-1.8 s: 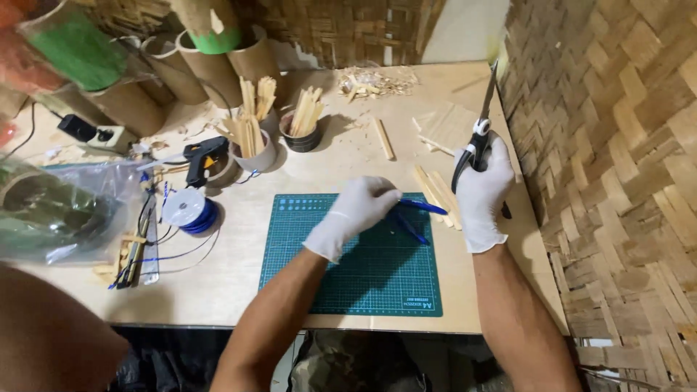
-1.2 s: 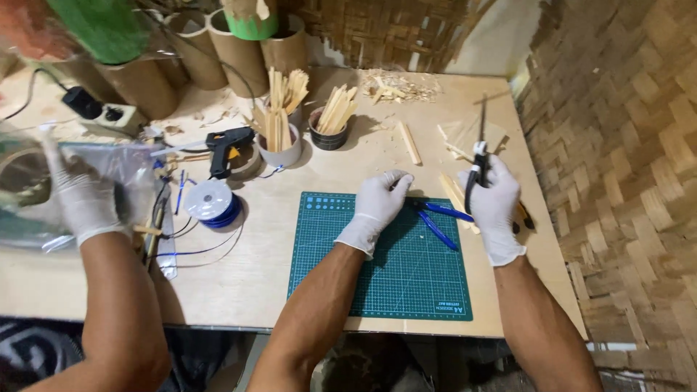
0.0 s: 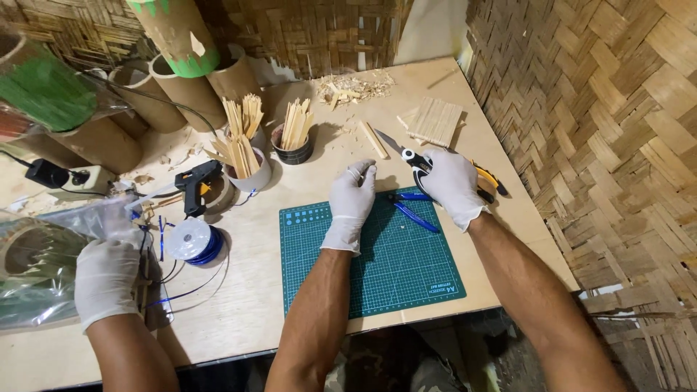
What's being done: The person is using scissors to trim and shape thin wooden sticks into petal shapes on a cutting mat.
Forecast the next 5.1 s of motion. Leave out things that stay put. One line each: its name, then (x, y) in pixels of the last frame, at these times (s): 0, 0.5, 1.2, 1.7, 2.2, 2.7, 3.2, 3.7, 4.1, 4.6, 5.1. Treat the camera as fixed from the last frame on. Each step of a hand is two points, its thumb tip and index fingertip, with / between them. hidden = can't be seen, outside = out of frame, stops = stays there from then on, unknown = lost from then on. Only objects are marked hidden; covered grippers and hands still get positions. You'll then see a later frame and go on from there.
black and white scissors: (409, 157) (403, 143) (403, 157) (463, 128) (419, 148) (381, 187) (376, 192) (392, 175) (387, 180) (382, 180) (381, 180)
thin flat wooden stick: (363, 174) (365, 167) (368, 168) (376, 192) (388, 205) (332, 155) (317, 153) (340, 126) (331, 136) (335, 138) (339, 139)
left hand: (372, 168)/(373, 161) (383, 165)/(378, 153) (353, 155)/(353, 160) (389, 199)/(383, 193) (387, 213)/(388, 210) (347, 160)/(348, 166) (337, 156)/(337, 163) (365, 137)/(363, 141) (362, 153)/(364, 158) (366, 155)/(368, 163) (368, 157)/(371, 165)
right hand: (423, 173)/(421, 160) (407, 162)/(406, 137) (387, 185)/(399, 156) (436, 153)/(448, 128) (407, 172)/(415, 151) (372, 215)/(379, 208) (369, 221)/(366, 204) (385, 203)/(380, 186) (381, 208)/(377, 187) (372, 206)/(375, 201) (372, 206)/(378, 202)

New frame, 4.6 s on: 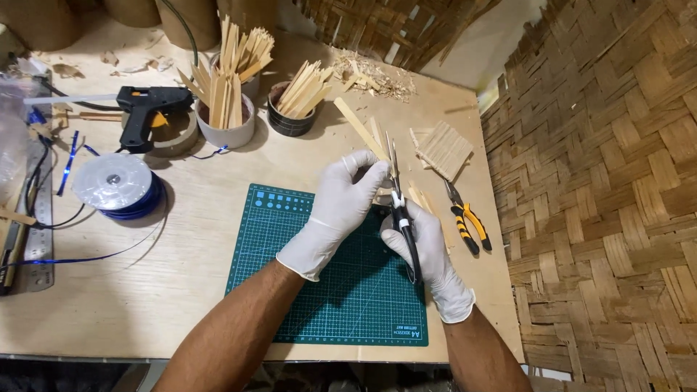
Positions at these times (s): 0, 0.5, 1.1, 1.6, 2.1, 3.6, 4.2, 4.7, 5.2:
black and white scissors: (397, 200) (399, 200) (398, 203) (399, 202) (401, 204) (390, 202) (449, 187) (438, 185) (434, 187)
thin flat wooden stick: (363, 131) (364, 134) (363, 136) (362, 135) (361, 137) (352, 122) (393, 154) (409, 164) (401, 169)
left hand: (390, 165)/(389, 175) (389, 168)/(389, 178) (389, 168)/(391, 177) (395, 170)/(396, 181) (391, 170)/(393, 181) (377, 156)/(380, 165) (403, 189)/(400, 195) (408, 199)/(403, 203) (409, 188)/(410, 187)
right hand: (378, 226)/(379, 220) (379, 227)/(384, 223) (380, 230)/(381, 210) (379, 227)/(380, 208) (383, 229)/(386, 213) (363, 234)/(381, 192) (408, 203)/(427, 178) (401, 204)/(419, 184) (396, 217)/(406, 191)

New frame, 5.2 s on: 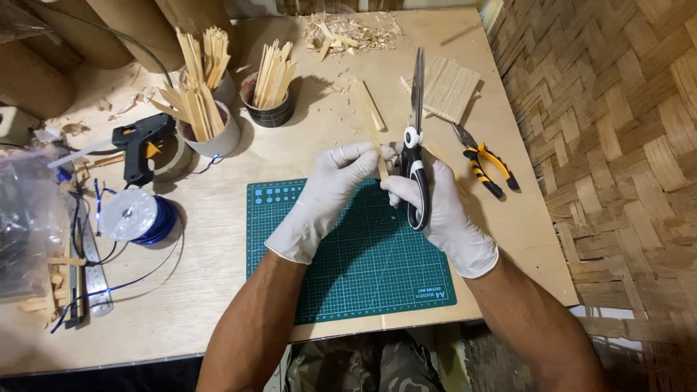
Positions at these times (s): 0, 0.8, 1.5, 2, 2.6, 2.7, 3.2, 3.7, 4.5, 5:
black and white scissors: (413, 139) (361, 198) (359, 195) (353, 201) (350, 206) (351, 204) (351, 200) (347, 201) (355, 199) (362, 198)
thin flat wooden stick: (371, 131) (279, 95) (292, 94) (287, 102) (319, 114) (320, 114) (324, 111) (323, 111) stops
left hand: (385, 149)/(389, 147) (283, 107)/(302, 105) (297, 115)/(315, 111) (292, 114)/(306, 126) (337, 137)/(323, 154) (337, 138)/(323, 156) (340, 138)/(328, 155) (333, 138)/(332, 160) (342, 137)/(328, 154) (338, 136)/(328, 152)
right hand: (378, 183)/(385, 153) (362, 233)/(346, 214) (364, 231)/(349, 219) (358, 237)/(348, 229) (348, 239)/(340, 227) (353, 243)/(343, 228) (360, 230)/(349, 231) (355, 237)/(349, 239) (366, 235)/(362, 240) (370, 234)/(370, 246)

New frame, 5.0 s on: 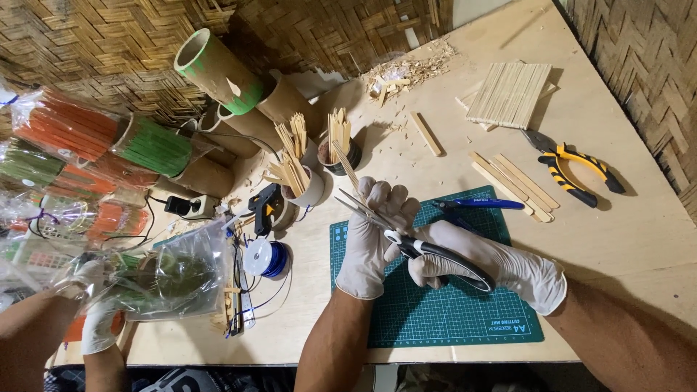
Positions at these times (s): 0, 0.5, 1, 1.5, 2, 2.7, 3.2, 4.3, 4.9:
black and white scissors: (394, 236) (395, 234) (394, 233) (393, 233) (392, 233) (401, 240) (460, 163) (461, 157) (437, 171)
thin flat wooden stick: (348, 171) (350, 172) (352, 175) (351, 176) (349, 175) (347, 170) (391, 179) (407, 185) (394, 167)
left hand: (368, 186)/(364, 200) (377, 187)/(369, 204) (378, 187)/(367, 204) (374, 188)/(365, 202) (373, 189)/(364, 205) (358, 172)/(359, 177) (401, 181)/(405, 192) (412, 189)/(419, 195) (429, 191)/(426, 186)
right hand: (400, 270)/(411, 280) (402, 267)/(409, 279) (401, 260)/(411, 265) (397, 257)/(409, 261) (397, 262)/(410, 262) (416, 283)/(401, 267) (426, 198)/(437, 162) stops

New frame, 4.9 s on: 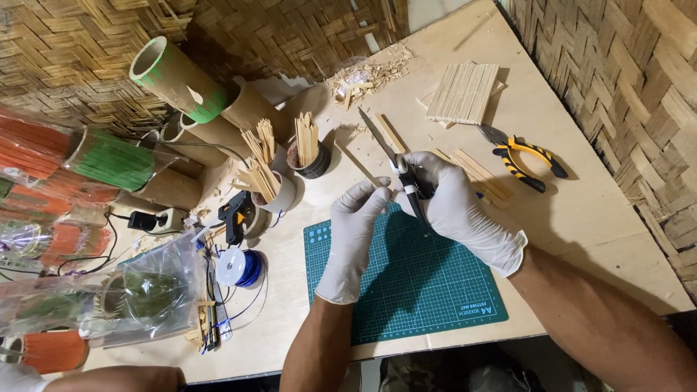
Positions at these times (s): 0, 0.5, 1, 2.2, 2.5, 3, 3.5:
black and white scissors: (401, 168) (426, 145) (429, 144) (432, 142) (436, 177) (418, 157) (359, 99)
thin flat wooden stick: (359, 166) (387, 226) (347, 208) (373, 202) (330, 173) (301, 172) (288, 167)
left hand: (394, 187)/(391, 182) (408, 190)/(413, 187) (379, 191)/(371, 181) (391, 196)/(394, 183) (344, 168)/(358, 160) (330, 168)/(332, 172) (319, 167)/(320, 169)
right hand: (394, 195)/(397, 163) (408, 182)/(404, 168) (400, 187)/(408, 156) (429, 210)/(401, 177) (411, 152)/(413, 155) (402, 196)/(411, 163) (361, 121)/(363, 116)

